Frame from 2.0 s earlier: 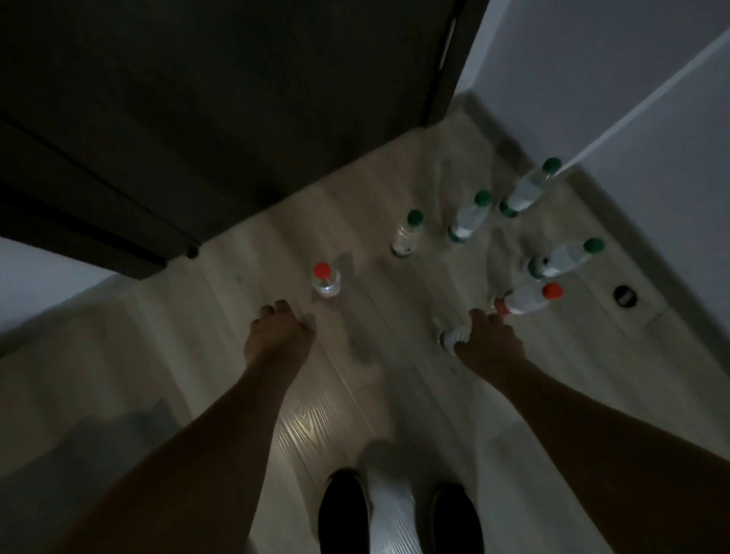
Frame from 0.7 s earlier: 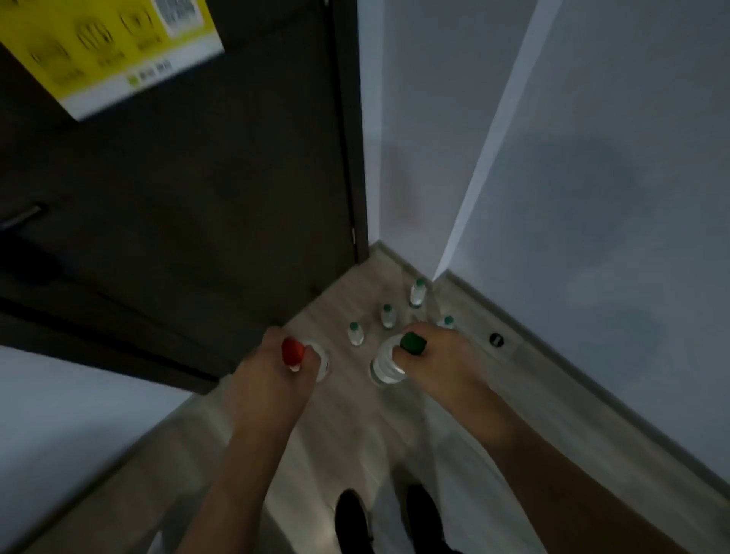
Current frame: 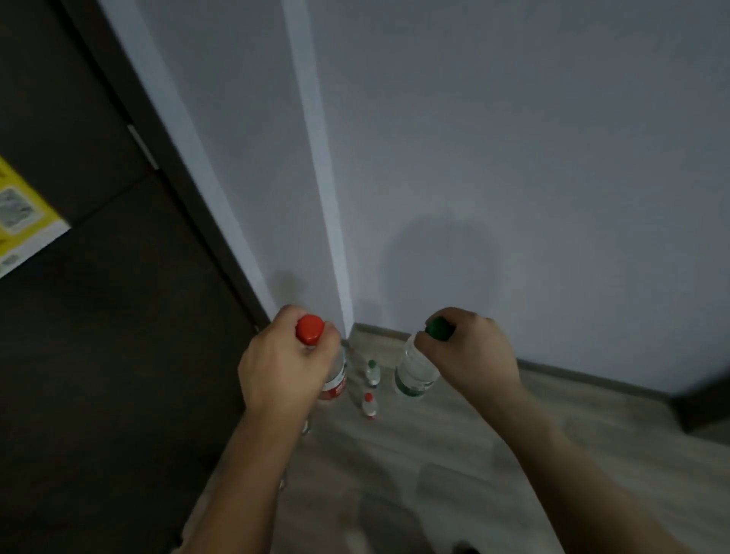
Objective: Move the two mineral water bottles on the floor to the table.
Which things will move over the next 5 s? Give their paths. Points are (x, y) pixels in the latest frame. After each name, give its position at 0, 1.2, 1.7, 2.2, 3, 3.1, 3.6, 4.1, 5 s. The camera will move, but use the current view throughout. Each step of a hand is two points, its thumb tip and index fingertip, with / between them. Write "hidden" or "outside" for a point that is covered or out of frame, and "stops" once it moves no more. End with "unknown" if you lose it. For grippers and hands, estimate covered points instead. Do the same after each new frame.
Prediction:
red-capped water bottle: (327, 366) outside outside outside hidden hidden hidden hidden hidden
green-capped water bottle: (419, 364) outside outside outside hidden hidden hidden hidden hidden
left hand: (330, 326)/(319, 333) outside outside unknown
right hand: (422, 335)/(427, 333) outside unknown

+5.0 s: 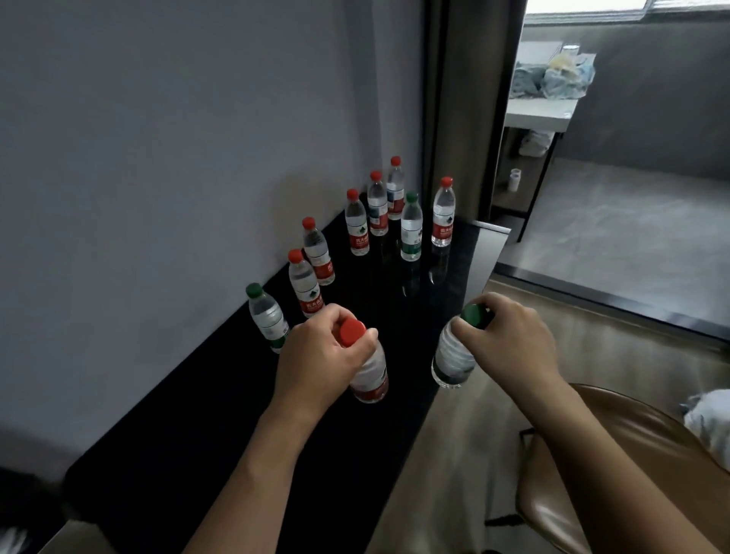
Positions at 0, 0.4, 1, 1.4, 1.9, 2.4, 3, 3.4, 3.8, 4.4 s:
red-capped water bottle: (365, 366) (367, 325) (383, 268) (381, 267) (376, 267) (376, 267) hidden hidden hidden hidden
green-capped water bottle: (456, 351) (435, 319) (426, 285) (425, 284) (433, 270) (433, 270) hidden hidden hidden hidden
left hand: (374, 330)/(358, 335) (376, 277)/(363, 285) (388, 236)/(378, 240) (383, 240)/(372, 241) (335, 233)/(321, 225) (193, 337)/(163, 334) outside unknown
right hand: (457, 318)/(464, 313) (433, 263)/(439, 263) (425, 235)/(431, 234) (426, 230)/(436, 225) (381, 224)/(382, 206) (268, 291)/(255, 266) outside unknown

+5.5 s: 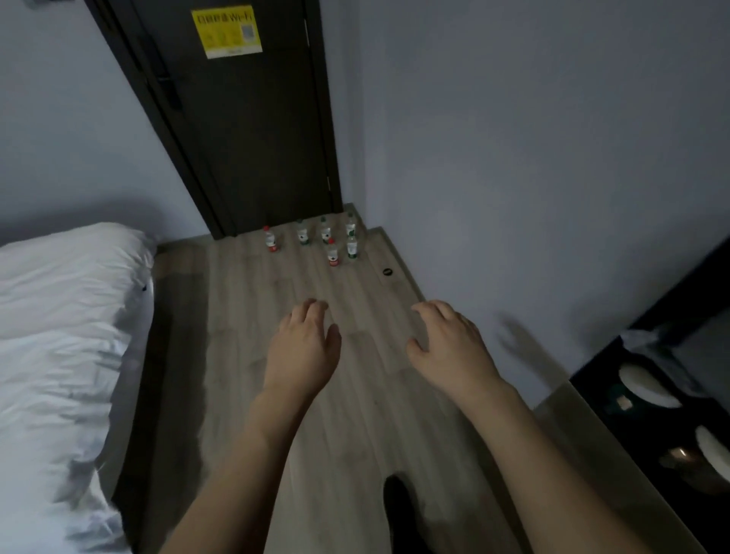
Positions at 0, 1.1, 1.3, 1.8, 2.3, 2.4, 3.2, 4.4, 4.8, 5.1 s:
red-capped water bottle: (270, 239) (270, 239) (270, 239) (270, 239) (271, 238) (271, 238) (271, 237) (250, 104) (277, 104) (294, 114)
green-capped water bottle: (303, 233) (303, 233) (303, 233) (303, 233) (303, 233) (303, 233) (299, 232) (271, 118) (290, 126) (303, 140)
left hand: (333, 325)/(323, 306) (241, 160)/(237, 152) (240, 149)/(237, 143) (235, 120)/(232, 116) (233, 133)/(234, 132) (237, 142)/(238, 141) (271, 228)/(268, 226) (251, 87)/(246, 83) (278, 88)/(275, 85) (297, 98)/(294, 93)
right hand: (411, 338)/(415, 306) (276, 154)/(279, 146) (272, 144)/(276, 138) (262, 122)/(267, 118) (257, 132)/(263, 131) (261, 140)/(267, 140) (296, 226)/(301, 224) (270, 102)/(274, 101) (288, 108)/(293, 108) (301, 122)/(304, 124)

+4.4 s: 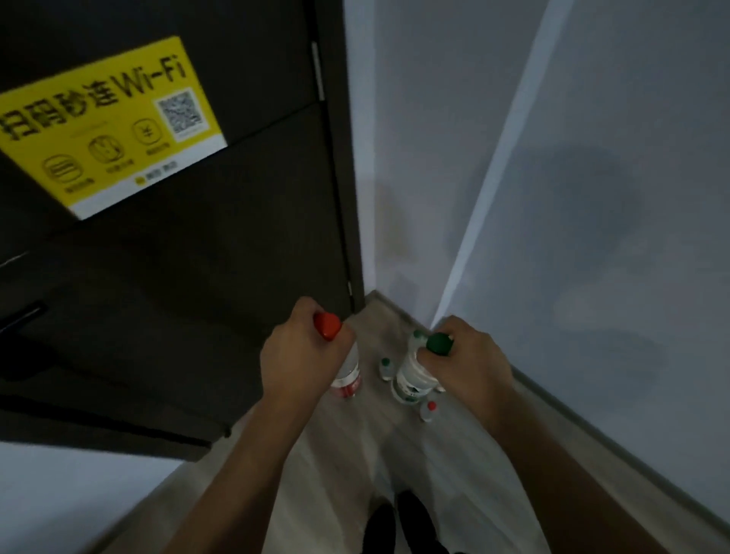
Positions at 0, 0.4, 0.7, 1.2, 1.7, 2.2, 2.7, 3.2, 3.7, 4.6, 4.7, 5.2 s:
red-capped water bottle: (342, 361) (470, 359) (659, 447) outside hidden hidden hidden hidden hidden hidden hidden hidden
green-capped water bottle: (417, 374) (525, 412) (651, 493) outside hidden hidden hidden hidden hidden hidden hidden hidden
left hand: (344, 325)/(327, 325) (472, 330)/(454, 320) (648, 403)/(623, 387) outside unknown
right hand: (423, 351)/(436, 346) (548, 393)/(566, 392) outside outside unknown

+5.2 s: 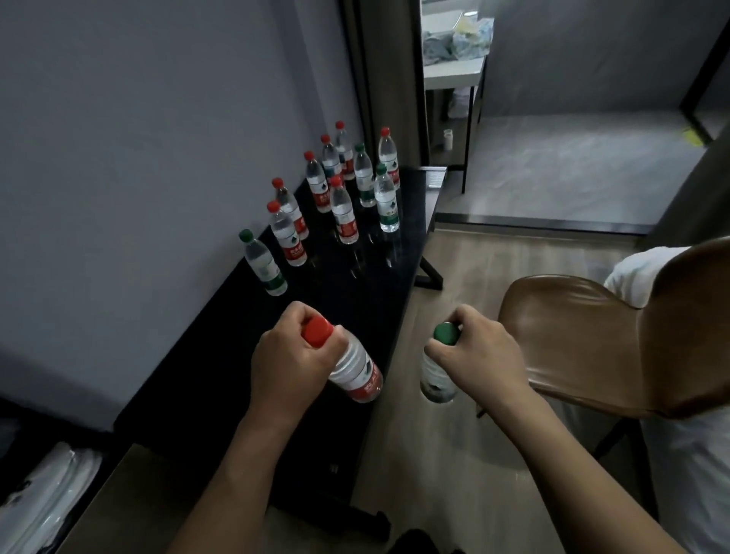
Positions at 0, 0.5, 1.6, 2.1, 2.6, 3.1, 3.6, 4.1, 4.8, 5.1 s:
red-capped water bottle: (350, 364) (343, 244) (316, 227) (312, 233) hidden hidden hidden hidden hidden hidden
green-capped water bottle: (440, 367) (419, 294) (367, 281) (365, 269) (365, 269) hidden hidden hidden hidden hidden
left hand: (342, 327)/(323, 334) (343, 235)/(330, 240) (313, 231)/(302, 232) (259, 255)/(236, 258) (148, 511)/(102, 541) outside unknown
right hand: (431, 341)/(450, 336) (396, 240)/(407, 235) (343, 218)/(348, 210) (278, 222)/(265, 210) (188, 401)/(148, 394) outside outside unknown

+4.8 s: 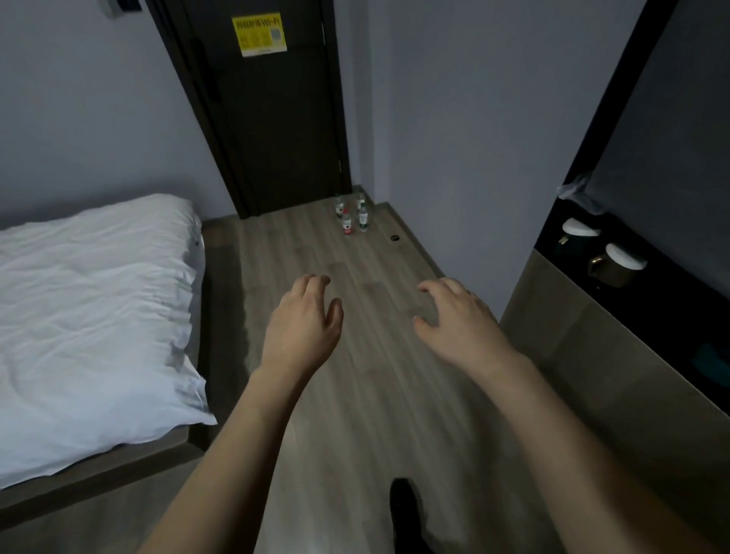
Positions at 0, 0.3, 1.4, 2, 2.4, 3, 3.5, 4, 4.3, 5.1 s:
red-capped water bottle: (347, 224) (347, 224) (347, 224) (347, 224) (347, 224) (347, 224) (349, 224) (328, 165) (317, 110) (322, 86)
green-capped water bottle: (364, 219) (364, 219) (364, 219) (364, 219) (364, 219) (364, 219) (362, 219) (343, 167) (333, 116) (341, 96)
left hand: (338, 296)/(325, 274) (344, 223)/(333, 207) (289, 133)/(286, 130) (295, 92)/(292, 90) (298, 96)/(298, 95) (333, 172)/(333, 171) (347, 212)/(346, 213) (328, 151)/(325, 151) (315, 96)/(312, 94) (322, 66)/(321, 65)
right hand: (415, 318)/(420, 287) (409, 241)/(413, 220) (329, 141)/(335, 135) (326, 103)/(330, 98) (322, 101)/(325, 101) (349, 175)/(354, 173) (359, 209)/(361, 208) (340, 155)/(343, 153) (329, 98)/(334, 97) (337, 73)/(341, 73)

